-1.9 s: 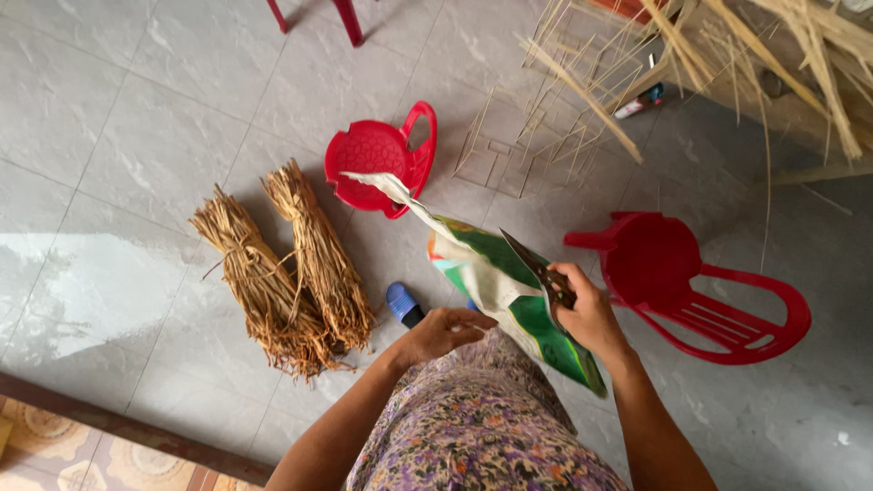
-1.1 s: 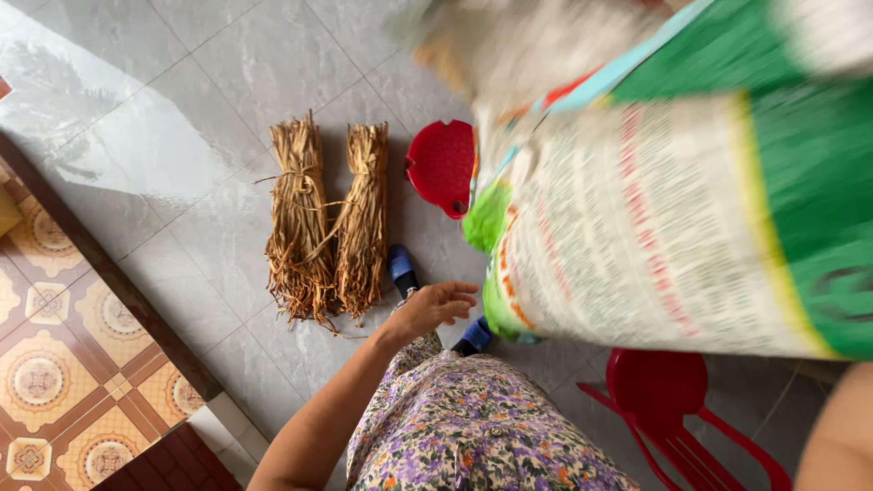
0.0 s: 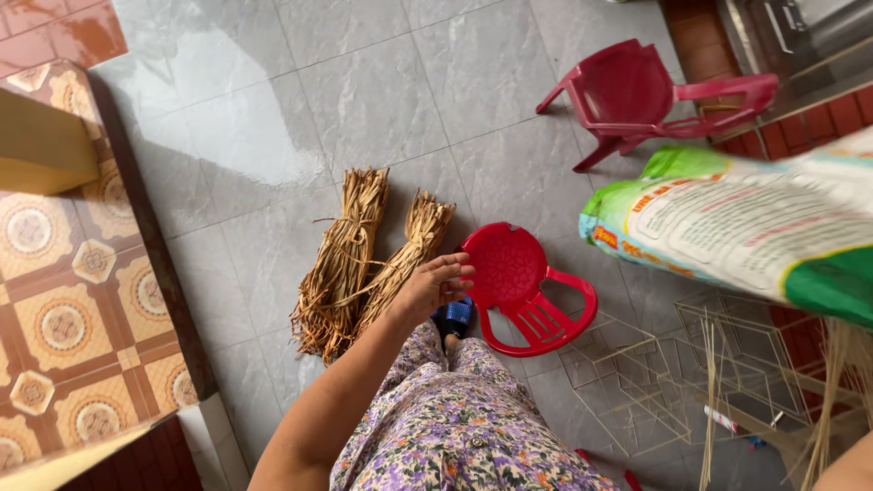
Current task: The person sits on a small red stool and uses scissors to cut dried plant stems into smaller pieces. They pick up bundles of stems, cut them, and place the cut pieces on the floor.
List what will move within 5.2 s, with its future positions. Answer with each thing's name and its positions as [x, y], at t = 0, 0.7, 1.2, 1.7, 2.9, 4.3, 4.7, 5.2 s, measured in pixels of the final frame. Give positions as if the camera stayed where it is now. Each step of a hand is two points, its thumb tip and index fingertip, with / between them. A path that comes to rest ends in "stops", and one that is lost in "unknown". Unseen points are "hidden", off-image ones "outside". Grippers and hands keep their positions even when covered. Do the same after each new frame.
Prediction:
green and white printed sack: [743, 229] [630, 212] stops
large metal scissors: hidden [554, 216] [549, 178] [538, 138] [527, 121] [570, 87] [643, 89] [632, 92]
slimmer bundle of dried stems: [405, 262] [405, 262] [405, 262] [405, 262] [405, 262] [405, 262] [405, 262] [458, 302]
left hand: [456, 266]/[465, 258] [457, 226]/[463, 221] [438, 202]/[444, 198] [439, 174]/[444, 172] [494, 143]/[496, 136] [471, 141]/[466, 132] [442, 245]/[434, 240] [478, 280]/[444, 260]
right hand: [779, 319]/[791, 314] [547, 226]/[554, 218] [541, 183]/[546, 180] [530, 144]/[536, 147] [519, 128]/[522, 123] [564, 98]/[567, 84] [632, 101]/[645, 85] [622, 103]/[628, 89]

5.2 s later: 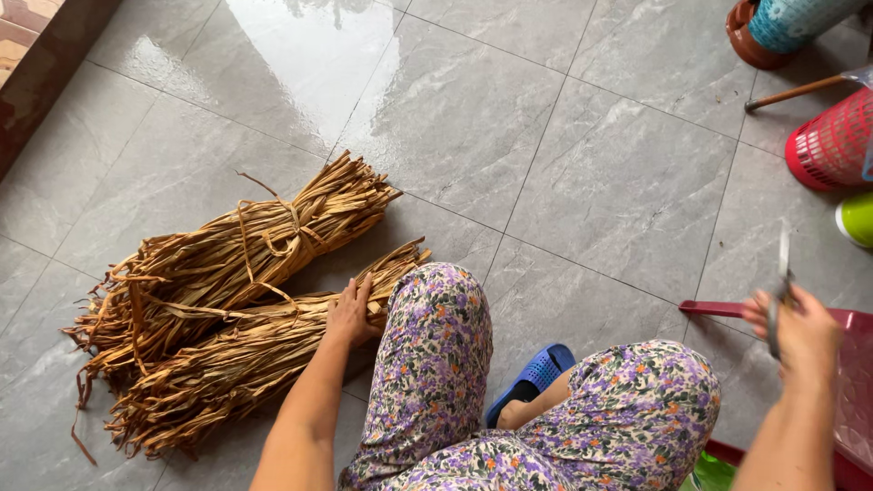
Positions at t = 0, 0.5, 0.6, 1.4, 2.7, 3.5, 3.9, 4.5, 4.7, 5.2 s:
large metal scissors: [782, 289] [606, 213] [614, 204] [631, 204] [549, 213] [536, 190] [526, 203] [536, 204] [531, 204] [455, 280]
slimmer bundle of dried stems: [259, 355] [355, 307] [358, 290] [403, 71] [489, 215] [481, 169] [494, 226] [490, 233] [513, 218] [530, 216]
left hand: [381, 337]/[367, 276] [367, 298]/[350, 260] [354, 277]/[326, 240] [361, 98]/[362, 84] [401, 244]/[398, 242] [423, 224]/[420, 218] [438, 229]/[439, 217] [400, 239]/[400, 214] [433, 227]/[422, 209] [429, 272]/[423, 234]
right hand: [758, 292]/[774, 282] [595, 224]/[603, 200] [601, 218]/[608, 197] [615, 223]/[628, 201] [537, 232]/[546, 208] [535, 212]/[540, 187] [526, 222]/[534, 196] [532, 224]/[542, 199] [523, 223]/[530, 205] [464, 270]/[445, 285]

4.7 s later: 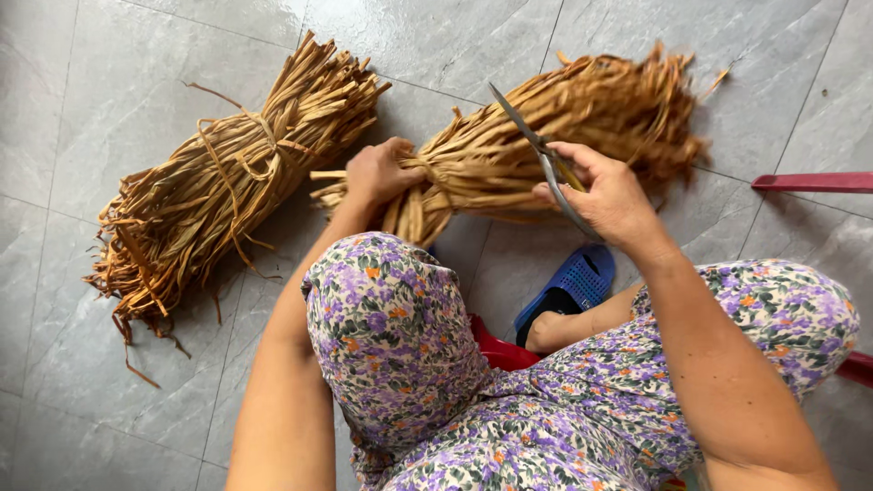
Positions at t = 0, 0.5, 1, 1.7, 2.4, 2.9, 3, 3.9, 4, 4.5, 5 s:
large metal scissors: [544, 154] [462, 244] [464, 243] [544, 248] [469, 238] [445, 241] [463, 246] [511, 278] [534, 274] [578, 205] [559, 228]
slimmer bundle of dried stems: [525, 150] [549, 143] [549, 143] [546, 161] [549, 129] [467, 124] [475, 139] [442, 219] stops
handful of dried stems: hidden hidden hidden hidden hidden hidden hidden hidden hidden [318, 149] [317, 114]
left hand: [423, 176]/[407, 150] [432, 231]/[415, 184] [435, 233]/[418, 186] [447, 234]/[427, 160] [435, 226]/[421, 177] [371, 264]/[346, 227] [373, 262]/[353, 226] [387, 244]/[378, 227] [394, 238]/[383, 228] [332, 94]/[329, 116] [310, 71]/[317, 69]
right hand: [535, 190]/[543, 150] [470, 233]/[452, 248] [475, 235]/[450, 247] [526, 240]/[532, 243] [475, 216]/[461, 220] [438, 242]/[448, 239] [458, 248]/[475, 235] [503, 305]/[519, 268] [526, 304]/[543, 272] [568, 243]/[584, 213] [551, 253]/[561, 215]

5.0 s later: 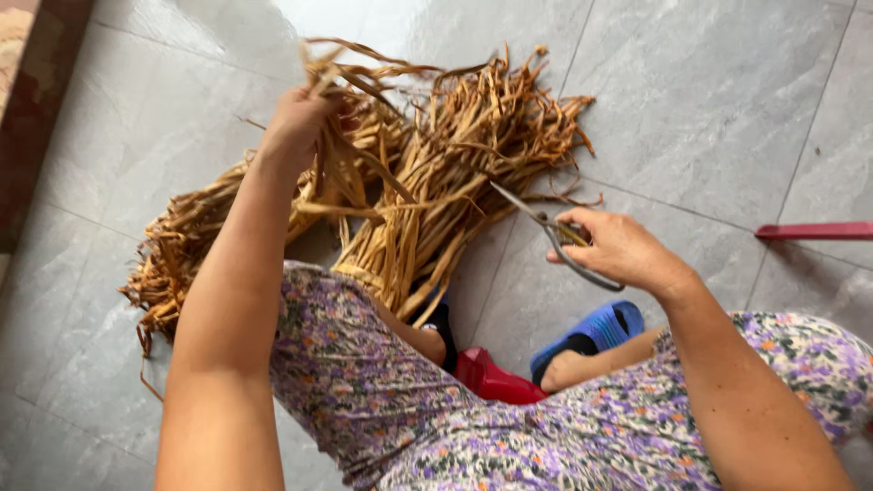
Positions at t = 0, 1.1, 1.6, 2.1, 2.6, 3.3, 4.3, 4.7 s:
large metal scissors: [557, 235] [547, 150] [738, 155] [733, 185] [662, 195] [788, 188] [805, 179] [725, 166]
handful of dried stems: [341, 130] [516, 166] [592, 117] [673, 169] [601, 237] [619, 214] [598, 222] [591, 218]
left hand: [338, 93]/[344, 93] [509, 95]/[514, 95] [349, 113]/[366, 114] [552, 229]/[575, 143] [655, 280]/[658, 247] [669, 222]/[649, 246] [631, 226]/[642, 226] [624, 209]/[639, 213]
right hand: [549, 257]/[559, 225] [516, 191]/[535, 149] [705, 191]/[689, 166] [714, 153]/[682, 154] [653, 206]/[620, 186] [708, 221]/[731, 179] [699, 207]/[742, 181] [649, 212]/[689, 177]

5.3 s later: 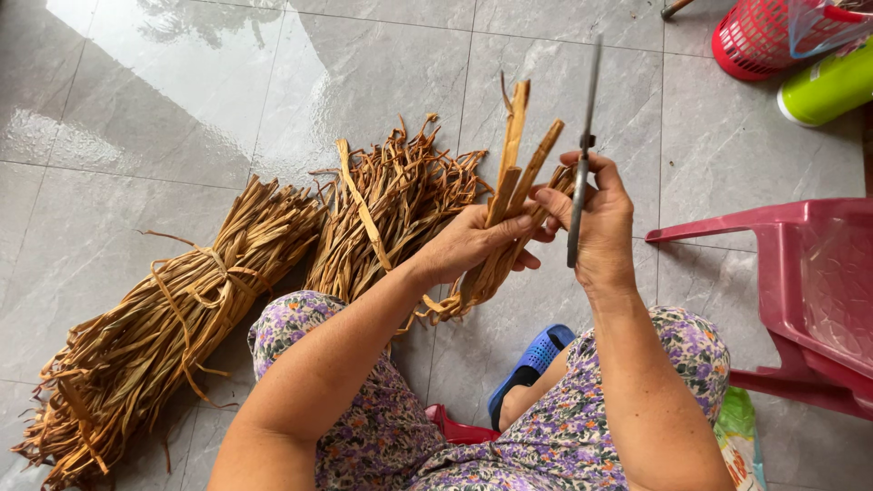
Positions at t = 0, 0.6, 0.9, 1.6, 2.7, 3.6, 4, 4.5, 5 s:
large metal scissors: [584, 153] [624, 142] [645, 138] [661, 126] [533, 171] [566, 161] [552, 166] [604, 186] [592, 173]
handful of dried stems: [502, 225] [506, 238] [515, 232] [515, 232] [490, 235] [495, 251] [493, 245] stops
left hand: [526, 217]/[547, 216] [529, 228]/[547, 219] [523, 228]/[530, 225] [506, 217]/[528, 211] [493, 171]/[515, 138] [487, 189]/[515, 182] [525, 227]/[534, 199] [525, 227]/[534, 219] [516, 216]/[535, 213]
right hand: [541, 192]/[564, 160] [573, 180]/[596, 151] [586, 172]/[607, 146] [604, 165]/[624, 131] [500, 208]/[520, 174] [522, 210]/[543, 171] [518, 209]/[536, 174] [539, 201]/[590, 168] [547, 193]/[583, 169]

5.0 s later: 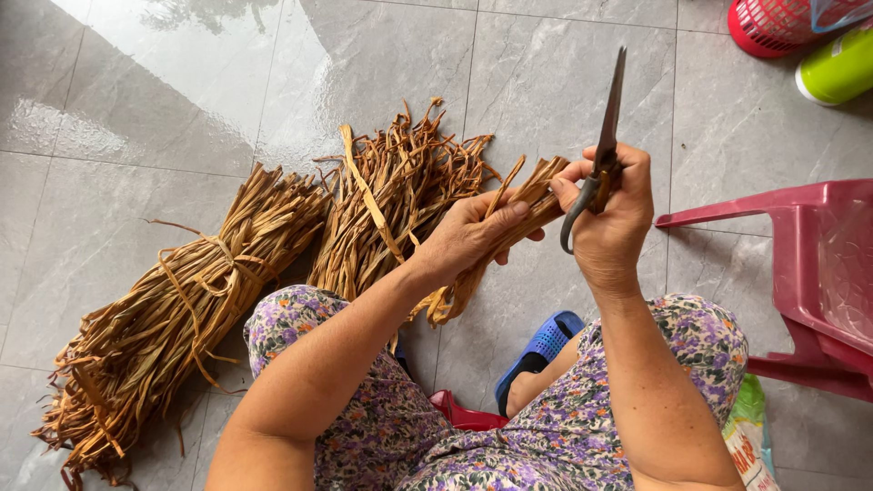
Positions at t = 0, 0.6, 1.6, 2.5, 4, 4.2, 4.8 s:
large metal scissors: [602, 161] [565, 205] [547, 208] [548, 212] [545, 210] [573, 195] [591, 164]
handful of dried stems: [494, 232] [457, 214] [454, 213] [454, 211] [464, 206] [465, 207] [479, 224]
left hand: [523, 206]/[542, 203] [466, 166]/[491, 183] [484, 187]/[484, 154] [476, 186]/[462, 148] [471, 199]/[478, 124] [473, 190]/[461, 127] [511, 217]/[515, 198]
right hand: [554, 182]/[592, 157] [545, 251]/[569, 185] [532, 247]/[560, 187] [534, 256]/[559, 193] [534, 244]/[557, 205] [549, 222]/[567, 188] [544, 207]/[570, 166]

